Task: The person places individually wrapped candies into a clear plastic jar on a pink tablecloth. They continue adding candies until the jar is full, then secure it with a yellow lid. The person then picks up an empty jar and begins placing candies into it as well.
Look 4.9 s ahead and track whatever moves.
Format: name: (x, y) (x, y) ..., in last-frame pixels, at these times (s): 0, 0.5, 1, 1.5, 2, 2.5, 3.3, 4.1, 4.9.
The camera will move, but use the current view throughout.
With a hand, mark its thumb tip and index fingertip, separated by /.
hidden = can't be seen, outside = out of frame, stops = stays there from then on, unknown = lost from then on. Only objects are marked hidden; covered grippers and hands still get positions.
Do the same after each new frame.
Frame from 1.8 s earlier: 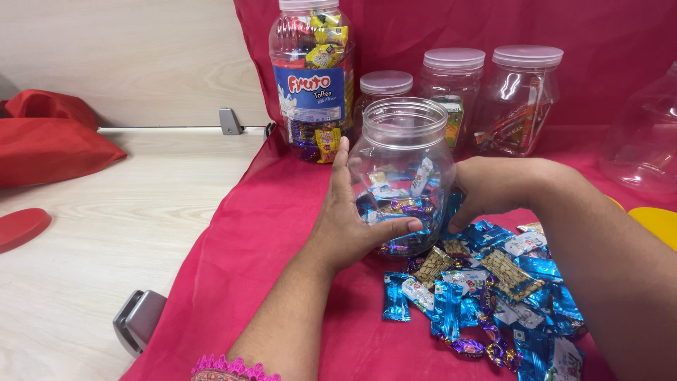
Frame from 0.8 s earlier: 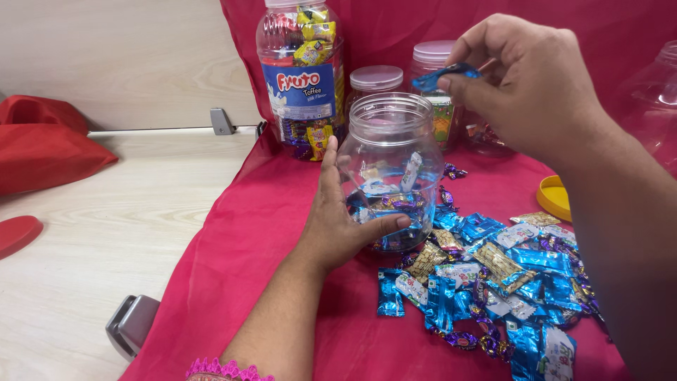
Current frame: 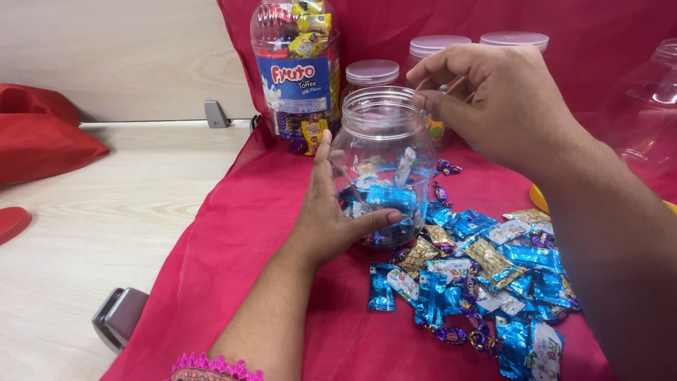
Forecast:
blue wrapped candy: hidden hidden hidden (436, 214) (441, 203) (455, 163) (413, 84) (382, 198) (382, 198)
right hand: (418, 101)/(414, 80) (438, 126)/(441, 113) (450, 206)/(448, 170) (454, 235)/(432, 201) (453, 216)/(440, 194) (446, 159)/(443, 143) (437, 67)/(436, 53) (438, 162)/(420, 150) (428, 225)/(414, 203)

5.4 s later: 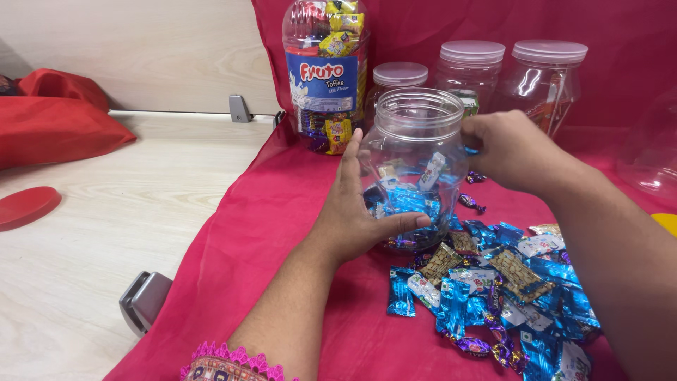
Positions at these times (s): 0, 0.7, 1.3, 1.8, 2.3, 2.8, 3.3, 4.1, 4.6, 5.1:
yellow lid: (605, 211) (605, 211) (605, 211) (605, 211) (610, 215) (556, 147) (548, 67) (499, 116) (501, 129) (497, 137)
blue wrapped candy: (469, 150) (428, 107) (430, 164) (415, 203) (415, 203) (415, 203) hidden hidden hidden hidden
left hand: (423, 226)/(353, 131) (422, 225)/(351, 133) (422, 224)/(350, 130) (421, 227)/(350, 133) (420, 226)/(351, 131) (423, 225)/(355, 129) (420, 220)/(344, 120) (418, 224)/(364, 118) (413, 232)/(379, 125) (413, 228)/(376, 122)
right hand: (459, 162)/(458, 140) (448, 100)/(439, 83) (447, 103)/(437, 81) (516, 178)/(533, 141) (563, 227)/(571, 182) (492, 185)/(480, 120) (485, 85)/(513, 45) (449, 168)/(453, 56) (454, 195)/(433, 69) (456, 199)/(423, 117)

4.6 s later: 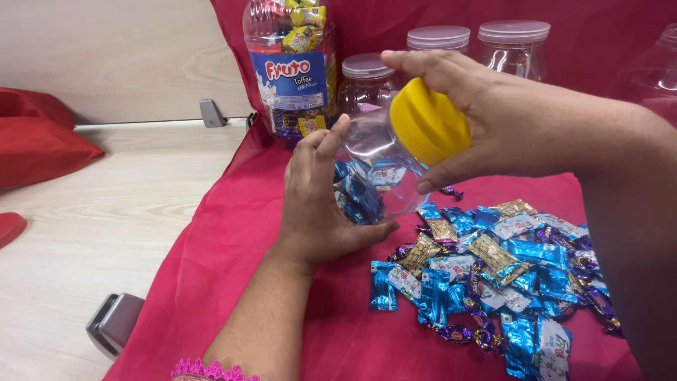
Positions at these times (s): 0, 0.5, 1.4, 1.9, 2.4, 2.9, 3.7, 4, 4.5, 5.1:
clear plastic jar with candies: (381, 164) (377, 163) (371, 153) (373, 153) (378, 157) (378, 150) (379, 153) (372, 150) (367, 142) (361, 144)
yellow lid: hidden (442, 128) (452, 108) hidden (453, 129) (459, 112) hidden (438, 111) hidden hidden
left hand: (390, 227)/(343, 121) (390, 223)/(339, 118) (393, 209)/(332, 116) (387, 205)/(332, 116) (390, 213)/(343, 113) (394, 205)/(337, 111) (392, 210)/(341, 117) (393, 207)/(325, 114) (389, 196)/(326, 107) (382, 195)/(332, 109)
right hand: (425, 187)/(391, 57) (427, 190)/(385, 109) (411, 164)/(414, 40) (416, 128)/(427, 76) (446, 183)/(397, 94) (407, 148)/(420, 74) (426, 130)/(420, 65) (427, 173)/(387, 62) (434, 129)/(433, 49) (413, 145)/(409, 57)

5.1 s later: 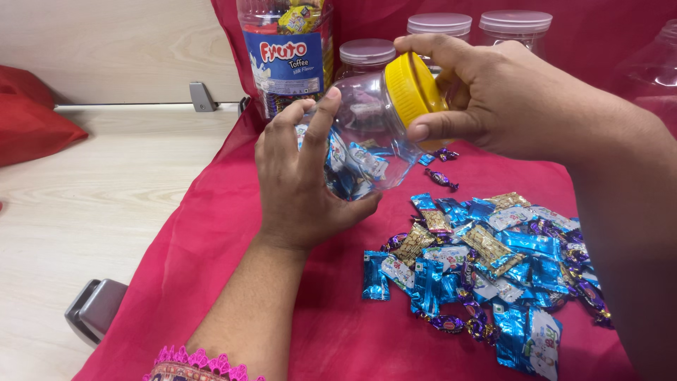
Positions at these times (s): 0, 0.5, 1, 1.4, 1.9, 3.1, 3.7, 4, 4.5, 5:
clear plastic jar with candies: (360, 133) (365, 134) (370, 133) (366, 134) (367, 130) (620, 65) (603, 73) (594, 76) (577, 88) (577, 88)
yellow lid: (417, 99) (417, 101) (419, 94) (420, 103) (416, 89) outside outside (628, 9) (604, 25) (604, 25)
clear plastic jar without lid: (651, 74) (651, 74) (651, 74) (651, 74) (651, 74) (651, 74) (651, 74) (651, 74) outside (656, 23)
left hand: (380, 188)/(332, 94) (384, 188)/(327, 91) (387, 189)/(334, 93) (385, 190)/(328, 89) (387, 186)/(331, 91) (407, 193)/(334, 103) (402, 191)/(342, 108) (405, 191)/(348, 109) (397, 194)/(349, 116) (402, 195)/(335, 99)
right hand: (413, 137)/(413, 45) (433, 160)/(392, 49) (402, 130)/(413, 49) (428, 164)/(393, 58) (401, 131)/(416, 32) (577, 51)/(636, 2) (589, 51)/(649, 18) (586, 51)/(648, 15) (673, 66)/outside (638, 19)/(627, 5)

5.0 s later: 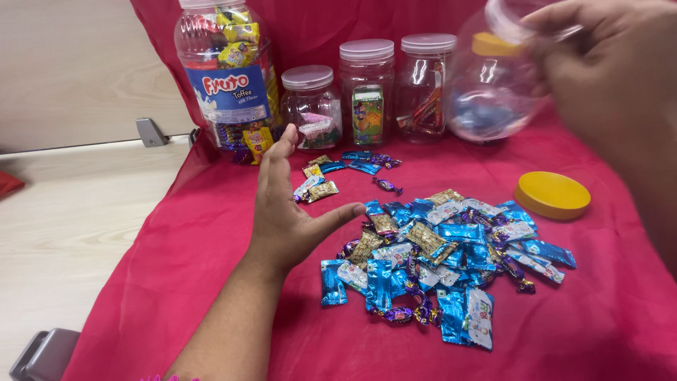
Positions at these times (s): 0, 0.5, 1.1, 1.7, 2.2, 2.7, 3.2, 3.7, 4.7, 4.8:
clear plastic jar without lid: (499, 74) (339, 158) (286, 136) (289, 144) (287, 148) (287, 146) (275, 137) (290, 141) (317, 162) (318, 164)
pile of wrapped candies: (442, 256) (442, 256) (442, 256) (442, 256) (460, 253) (461, 242) (458, 236) (468, 243) (467, 250) (467, 250)
small bunch of wrapped candies: (338, 174) (338, 174) (335, 190) (391, 204) (387, 210) hidden hidden hidden hidden hidden
left hand: (362, 211)/(291, 127) (344, 220)/(280, 126) (286, 183)/(213, 114) (295, 187)/(215, 120) (302, 187)/(218, 123) (308, 185)/(216, 127) (304, 182)/(203, 124) (313, 198)/(222, 123) (345, 211)/(265, 134) (345, 214)/(268, 135)
right hand: (543, 46)/(532, 34) (390, 187)/(383, 175) (313, 200)/(317, 178) (370, 182)/(379, 160) (361, 339)/(329, 295) (380, 271)/(358, 227) (335, 218)/(342, 189) (365, 249)/(363, 219) (426, 177)/(408, 167) (423, 175)/(408, 161)

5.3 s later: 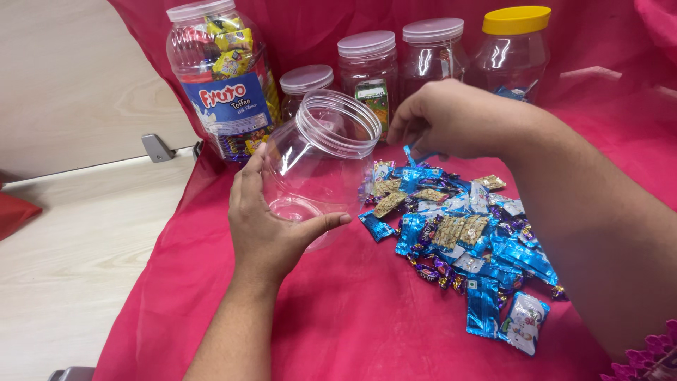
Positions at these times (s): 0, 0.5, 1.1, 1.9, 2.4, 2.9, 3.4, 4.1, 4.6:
clear plastic jar without lid: (317, 167) (328, 165) (335, 167) (324, 170) (320, 167) (327, 168) (329, 169) stops
blue wrapped candy: (415, 155) (405, 73) (365, 121) (330, 181) (311, 214) (308, 214) (306, 214) (303, 216) (300, 217)
gold wrapped candy: hidden hidden hidden hidden hidden (411, 192) (426, 162) (432, 107) (380, 125)
left hand: (348, 220)/(262, 144) (353, 225)/(271, 142) (357, 227)/(277, 146) (353, 220)/(269, 142) (348, 219)/(265, 142) (349, 221)/(267, 144) (351, 225)/(270, 145) stops
right hand: (414, 156)/(393, 140) (405, 87)/(390, 64) (380, 118)/(360, 99) (366, 118)/(361, 101) (406, 211)/(401, 179) (408, 201)/(404, 184) (397, 171)/(398, 159) (444, 93)/(454, 66) (399, 130)/(406, 108)

